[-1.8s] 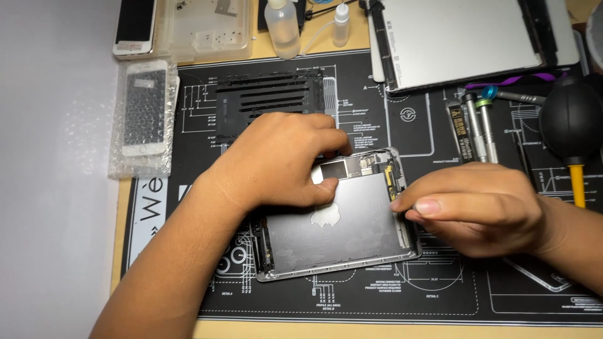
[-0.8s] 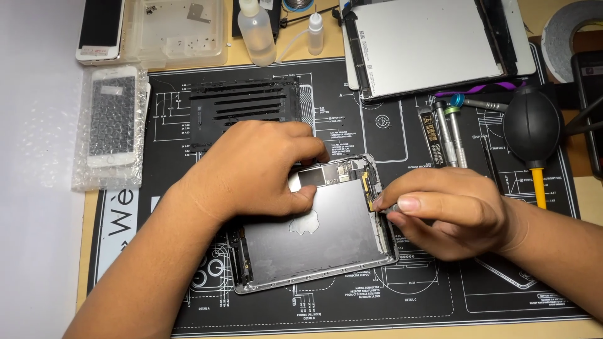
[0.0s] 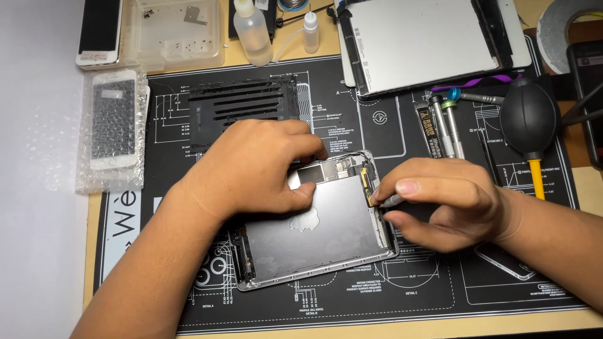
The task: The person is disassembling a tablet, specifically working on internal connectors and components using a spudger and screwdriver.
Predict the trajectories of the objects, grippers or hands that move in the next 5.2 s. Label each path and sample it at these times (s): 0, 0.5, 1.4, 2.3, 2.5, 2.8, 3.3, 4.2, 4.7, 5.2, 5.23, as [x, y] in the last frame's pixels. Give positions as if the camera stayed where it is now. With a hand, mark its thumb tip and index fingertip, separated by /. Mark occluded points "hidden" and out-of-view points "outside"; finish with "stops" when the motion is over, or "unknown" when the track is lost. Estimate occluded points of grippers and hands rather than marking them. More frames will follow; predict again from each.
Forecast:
silver screwdriver with red cap: [392, 201] [397, 190] [405, 178] [428, 153] [431, 145] [415, 142] [406, 176] [427, 174] [449, 160] [399, 180] [399, 180]
left hand: [304, 188]/[316, 159] [305, 189]/[315, 158] [306, 189]/[317, 159] [306, 187]/[315, 159] [307, 189]/[315, 158] [315, 190]/[310, 159] [315, 187]/[312, 160] [315, 186]/[313, 159] [316, 186]/[314, 157] [315, 186]/[304, 161] [315, 186]/[305, 160]
right hand: [393, 208]/[406, 189] [394, 202]/[406, 174] [395, 198]/[417, 149] [407, 171]/[465, 115] [397, 155]/[415, 136] [384, 147]/[402, 139] [371, 169]/[379, 160] [394, 170]/[396, 155] [408, 174]/[486, 116] [382, 197]/[410, 161] [381, 197]/[410, 161]

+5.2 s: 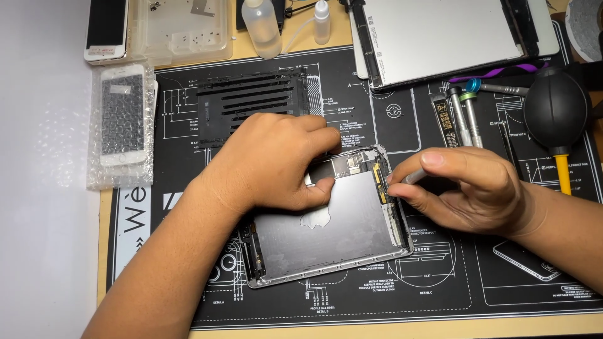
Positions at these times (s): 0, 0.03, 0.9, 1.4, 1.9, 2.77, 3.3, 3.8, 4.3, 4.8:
silver screwdriver with red cap: [415, 176] [414, 176] [419, 170] [421, 167] [444, 154] [432, 121] [424, 146] [434, 139] [435, 161] [421, 154]
left hand: [326, 182]/[315, 156] [326, 182]/[315, 156] [324, 180]/[315, 156] [326, 180]/[315, 156] [326, 181]/[315, 155] [326, 182]/[321, 153] [328, 182]/[322, 151] [343, 162]/[323, 148] [355, 147]/[341, 150] [352, 145]/[340, 146]
right hand: [396, 194]/[427, 157] [395, 193]/[428, 157] [400, 192]/[441, 152] [399, 187]/[444, 145] [418, 170]/[486, 136] [406, 128]/[418, 114] [397, 146]/[388, 131] [406, 137]/[394, 127] [406, 159]/[399, 157] [409, 157]/[391, 153]

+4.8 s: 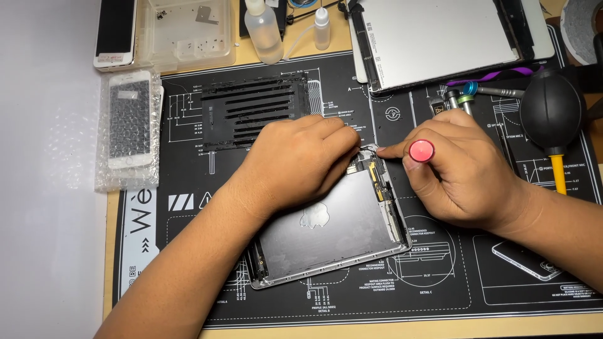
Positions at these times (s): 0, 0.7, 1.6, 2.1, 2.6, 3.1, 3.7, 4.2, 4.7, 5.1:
silver screwdriver with red cap: [418, 154] [416, 150] [414, 151] [407, 184] [402, 181] [404, 178] [448, 197] [476, 205] [464, 209] [476, 210]
thin black antenna cable: hidden hidden hidden [369, 180] [368, 185] [373, 199] [350, 258] [350, 249] [367, 217] [352, 228]
left hand: [351, 147]/[340, 148] [337, 150]/[332, 149] [342, 157]/[330, 162] [345, 177]/[336, 175] [339, 183]/[334, 181] [326, 204]/[324, 207] [307, 315]/[303, 313] [314, 316]/[303, 315] [365, 209]/[333, 212] [335, 237]/[384, 215]
right hand: [407, 157]/[389, 154] [406, 156]/[385, 151] [405, 159]/[384, 152] [403, 188]/[382, 166] [399, 183]/[381, 167] [400, 183]/[384, 167] [422, 192]/[411, 181] [437, 200]/[419, 182] [426, 211]/[417, 201] [436, 210]/[423, 197]

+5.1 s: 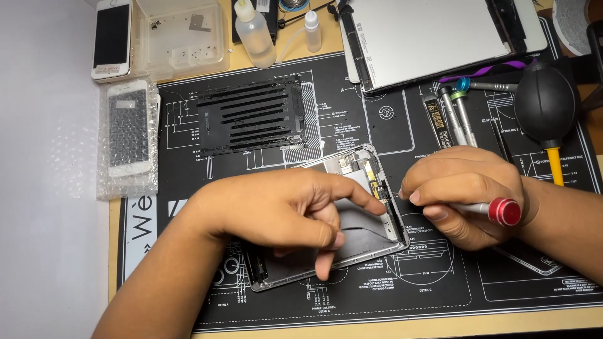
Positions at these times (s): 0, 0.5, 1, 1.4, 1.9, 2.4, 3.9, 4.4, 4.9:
silver screwdriver with red cap: [471, 207] [456, 208] [441, 201] [439, 202] [437, 199] [442, 197] [438, 193] [439, 190] [437, 188]
thin black antenna cable: [350, 229] [341, 260] [363, 274] [351, 264] [361, 245] [344, 233] stops
left hand: [333, 238]/[382, 216] [333, 269]/[326, 292] [344, 315]/[311, 318] [356, 304]/[308, 302] [366, 247]/[323, 242] [373, 214]/[363, 206] [369, 205]/[384, 189] [369, 206]/[381, 189] [368, 205]/[379, 189]
right hand: [432, 209]/[419, 196] [417, 208]/[409, 202] [409, 205]/[402, 199] [408, 206]/[399, 200] [410, 204]/[400, 199] [415, 202]/[403, 197] [413, 199]/[404, 196] [411, 198]/[403, 195] [408, 198]/[400, 195]

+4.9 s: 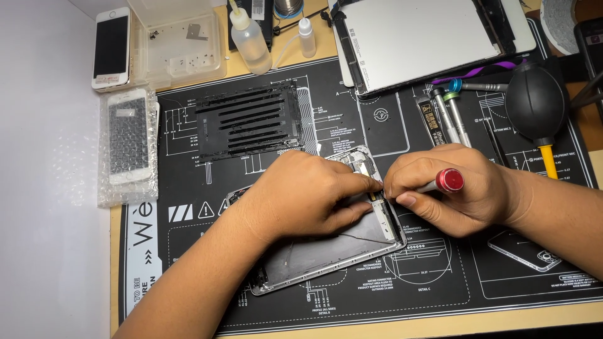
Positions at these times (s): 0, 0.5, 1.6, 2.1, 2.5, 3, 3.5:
silver screwdriver with red cap: [430, 186] [431, 184] [432, 185] [431, 184] [431, 183] [457, 207] [453, 204]
left hand: [364, 205]/[374, 189] [364, 205]/[372, 189] [362, 204]/[367, 188] [364, 202]/[364, 185] [367, 199]/[374, 158] [335, 165]/[345, 130] [326, 150]/[315, 152]
right hand: [402, 196]/[394, 194] [403, 194]/[396, 191] [404, 195]/[396, 191] [403, 193]/[394, 188] [403, 191]/[395, 187] [426, 209]/[417, 199] [423, 205]/[412, 195]

